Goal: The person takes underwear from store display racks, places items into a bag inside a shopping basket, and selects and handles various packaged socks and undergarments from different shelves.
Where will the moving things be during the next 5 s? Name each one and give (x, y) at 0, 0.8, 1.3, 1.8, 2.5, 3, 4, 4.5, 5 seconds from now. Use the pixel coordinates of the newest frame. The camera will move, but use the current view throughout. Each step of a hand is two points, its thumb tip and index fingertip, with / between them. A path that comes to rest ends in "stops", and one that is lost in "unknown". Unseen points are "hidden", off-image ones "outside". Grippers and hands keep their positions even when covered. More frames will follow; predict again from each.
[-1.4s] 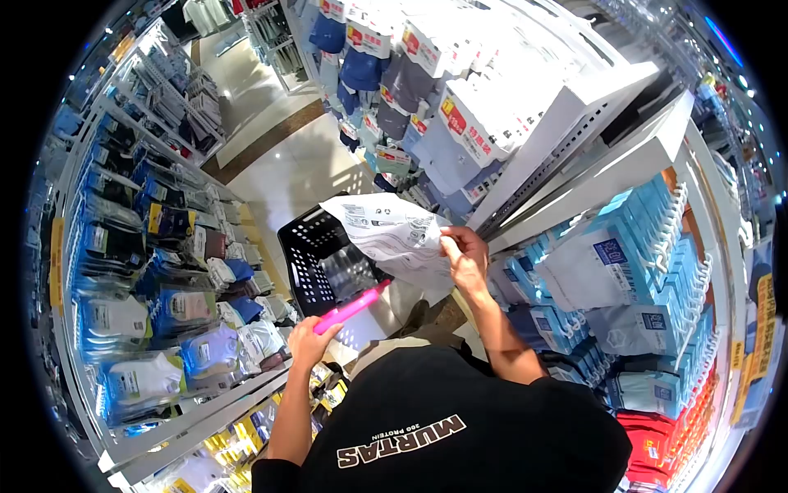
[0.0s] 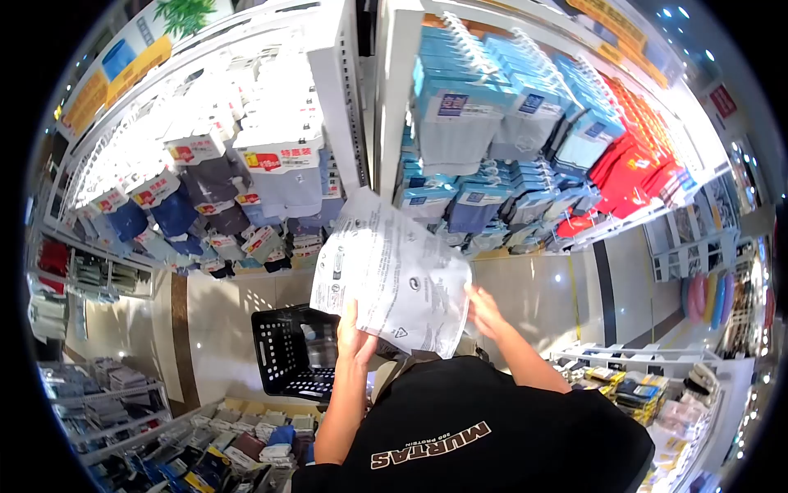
translucent white plastic bag: (392, 274) (492, 267) (526, 276) (522, 291) (520, 291) (520, 286) (539, 295) (544, 293) (541, 285)
bunch of red underwear packs: (632, 170) (632, 170) (632, 170) (632, 170) (629, 173) (640, 184) (541, 294) (528, 301) (528, 296)
left hand: (349, 297)/(365, 286) (474, 311)/(459, 301) (507, 290)/(508, 293) (507, 305)/(501, 299) (506, 312)/(500, 309) (507, 302)/(505, 300) (528, 278)/(527, 281) (529, 283)/(527, 290) (527, 299)/(519, 302)
right hand: (465, 287)/(463, 287) (518, 272)/(512, 280) (534, 319)/(526, 296) (565, 289)/(555, 273) (644, 166)/(655, 157) (657, 187)/(654, 169) (555, 305)/(555, 288) (544, 313)/(547, 296) (542, 306)/(546, 288)

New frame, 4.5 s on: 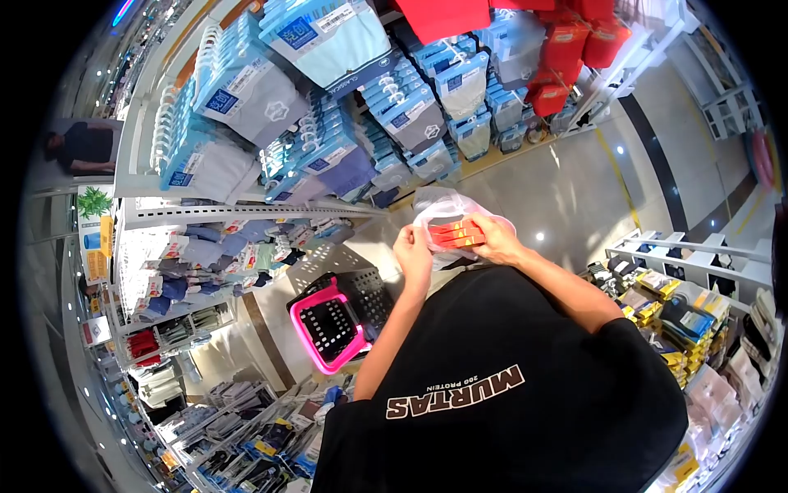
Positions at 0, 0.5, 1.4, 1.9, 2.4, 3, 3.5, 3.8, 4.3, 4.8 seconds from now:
translucent white plastic bag: (456, 224) (457, 212) (475, 226) (487, 239) (466, 238) (474, 245) (470, 243) (442, 230) (428, 234) (428, 227)
bunch of red underwear packs: (456, 233) (463, 224) (497, 228) (464, 253) (456, 242) (465, 249) (459, 245) (443, 241) (432, 227) (421, 214)
bunch of red underwear packs: (443, 16) (443, 16) (443, 16) (443, 16) outside outside (490, 94) (480, 195) (469, 216) (477, 218)
left hand: (421, 222)/(427, 228) (432, 239)/(429, 243) (465, 238)/(474, 242) (447, 239)/(461, 245) (437, 246)/(450, 256) (435, 252)/(450, 261) (433, 243)/(445, 255) (425, 228)/(439, 245) (426, 229)/(432, 242) (400, 214)/(411, 210)
right hand: (473, 246)/(467, 224) (478, 234)/(470, 211) (461, 243)/(463, 239) (464, 266)/(462, 253) outside outside (513, 95)/(494, 39) (492, 207)/(486, 166) (482, 233)/(478, 193) (482, 230)/(481, 198)

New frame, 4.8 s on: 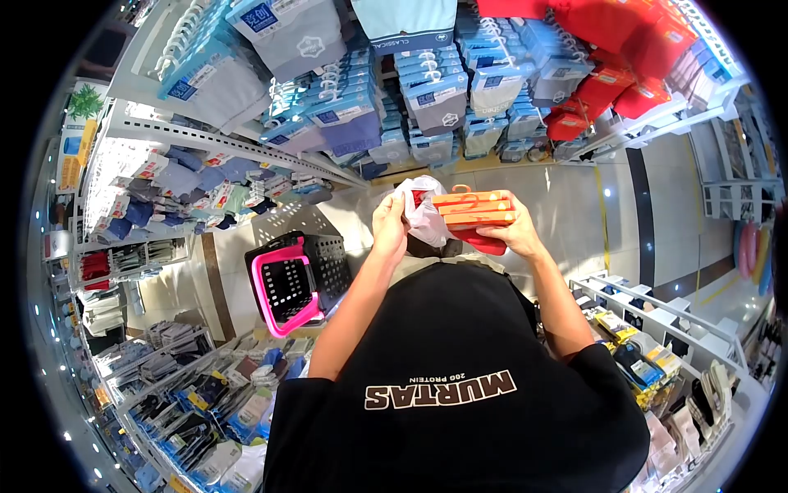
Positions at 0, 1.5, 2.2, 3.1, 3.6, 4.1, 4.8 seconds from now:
translucent white plastic bag: (424, 212) (461, 239) (437, 238) (447, 227) (421, 244) (412, 227) (274, 230)
bunch of red underwear packs: (475, 218) (460, 243) (439, 232) (447, 222) hidden hidden hidden
bunch of red underwear packs: (511, 7) (511, 7) outside (572, 106) (453, 207) (463, 222) (259, 234)
left hand: (399, 191)/(411, 190) (427, 220)/(438, 224) (405, 230)/(417, 231) (415, 213)/(425, 221) (405, 192)/(419, 188) (438, 223)/(447, 232) (217, 217)/(234, 208)
right hand: (478, 231)/(486, 200) (459, 249)/(451, 222) outside (609, 112)/(606, 48) (466, 205)/(473, 165) (430, 241)/(430, 236) (383, 248)/(368, 233)

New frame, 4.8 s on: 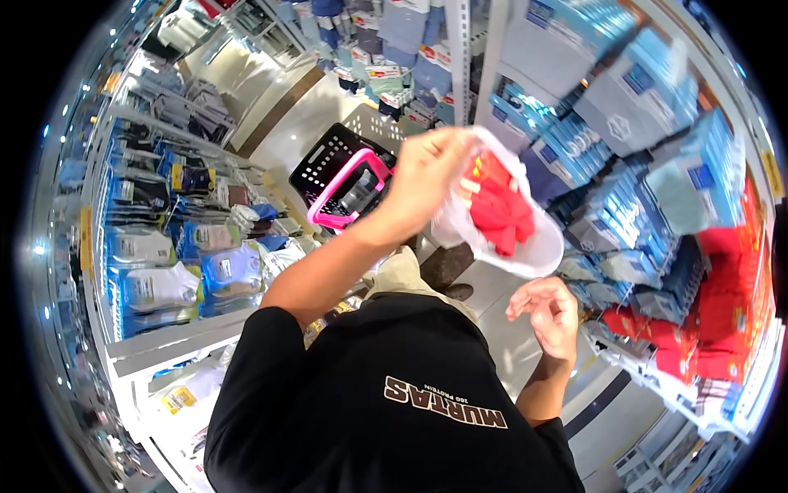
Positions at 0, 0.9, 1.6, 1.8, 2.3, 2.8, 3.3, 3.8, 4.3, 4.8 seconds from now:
translucent white plastic bag: (495, 210) (331, 152) (328, 163) (330, 164) (319, 168) (317, 163) (322, 153) (322, 152) (313, 155) (311, 158)
bunch of red underwear packs: (499, 207) (334, 151) (341, 168) (343, 171) (340, 170) (335, 167) (335, 162) stops
black smartphone: hidden hidden hidden hidden hidden (415, 154) (419, 134) (430, 134) (424, 149) (410, 152)
left hand: (471, 135)/(485, 149) (309, 144)/(314, 150) (313, 159)/(318, 165) (316, 162)/(322, 168) (315, 162)/(320, 169) (309, 161)/(317, 164) (306, 155)/(313, 158) stops
right hand: (537, 316)/(529, 287) (438, 251)/(444, 254) (427, 195)/(436, 192) (436, 196)/(444, 194) (430, 181)/(440, 186) (423, 160)/(423, 161) (422, 122)/(420, 138) (431, 121)/(429, 135) (430, 151)/(434, 153) (407, 158)/(402, 157)

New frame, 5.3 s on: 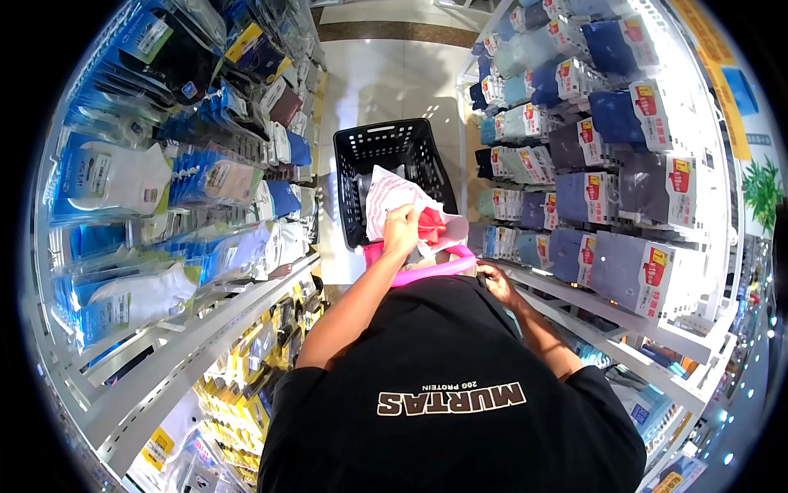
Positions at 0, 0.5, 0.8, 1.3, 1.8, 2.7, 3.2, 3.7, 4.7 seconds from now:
translucent white plastic bag: (414, 212) (413, 209) (411, 212) (412, 211) (412, 212) (402, 206) (385, 193) (392, 189) (398, 177)
black shopping basket with pink handle: (394, 182) (394, 182) (394, 182) (394, 182) (394, 182) (394, 182) (389, 180) (389, 179) (384, 156)
bunch of red underwear packs: (431, 226) (432, 227) (430, 228) (430, 225) (419, 216) (405, 208) (394, 198) (398, 199) (398, 178)
left hand: (417, 210)/(419, 212) (416, 211)/(418, 214) (415, 211)/(417, 215) (415, 208)/(414, 214) (400, 198)/(406, 201) (364, 224)/(363, 221) (400, 273)/(391, 265) (400, 259)/(395, 263) (415, 228)/(405, 215)
right hand: (482, 281)/(476, 268) (475, 271)/(475, 277) (476, 271)/(473, 271) (507, 314)/(513, 308) (488, 267)/(481, 251) (432, 181)/(440, 188) (410, 195)/(411, 192) (404, 209)/(408, 210) (422, 230)/(432, 209)

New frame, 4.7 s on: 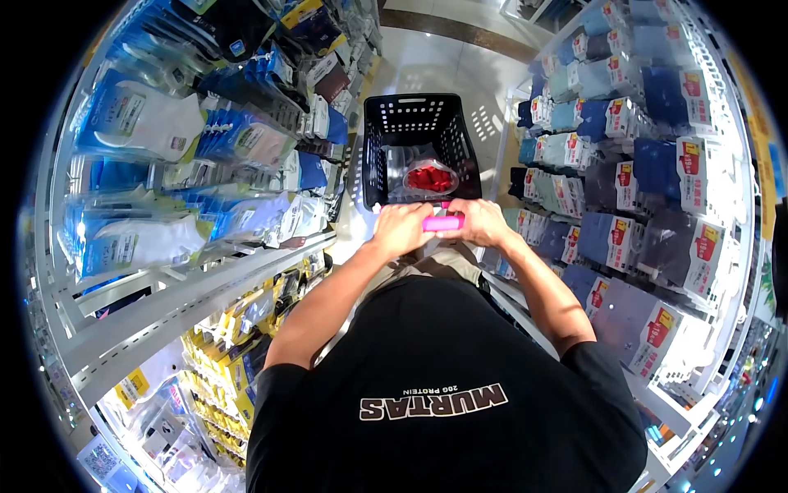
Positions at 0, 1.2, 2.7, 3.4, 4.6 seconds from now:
black shopping basket with pink handle: (420, 153) (405, 109) (453, 29) (459, 1) outside
left hand: (434, 232)/(427, 217) (422, 161)/(415, 150) (431, 60)/(417, 59) (441, 27)/(430, 25) outside
right hand: (441, 236)/(455, 217) (488, 172)/(502, 153) (456, 72)/(463, 69) (463, 38)/(470, 34) outside

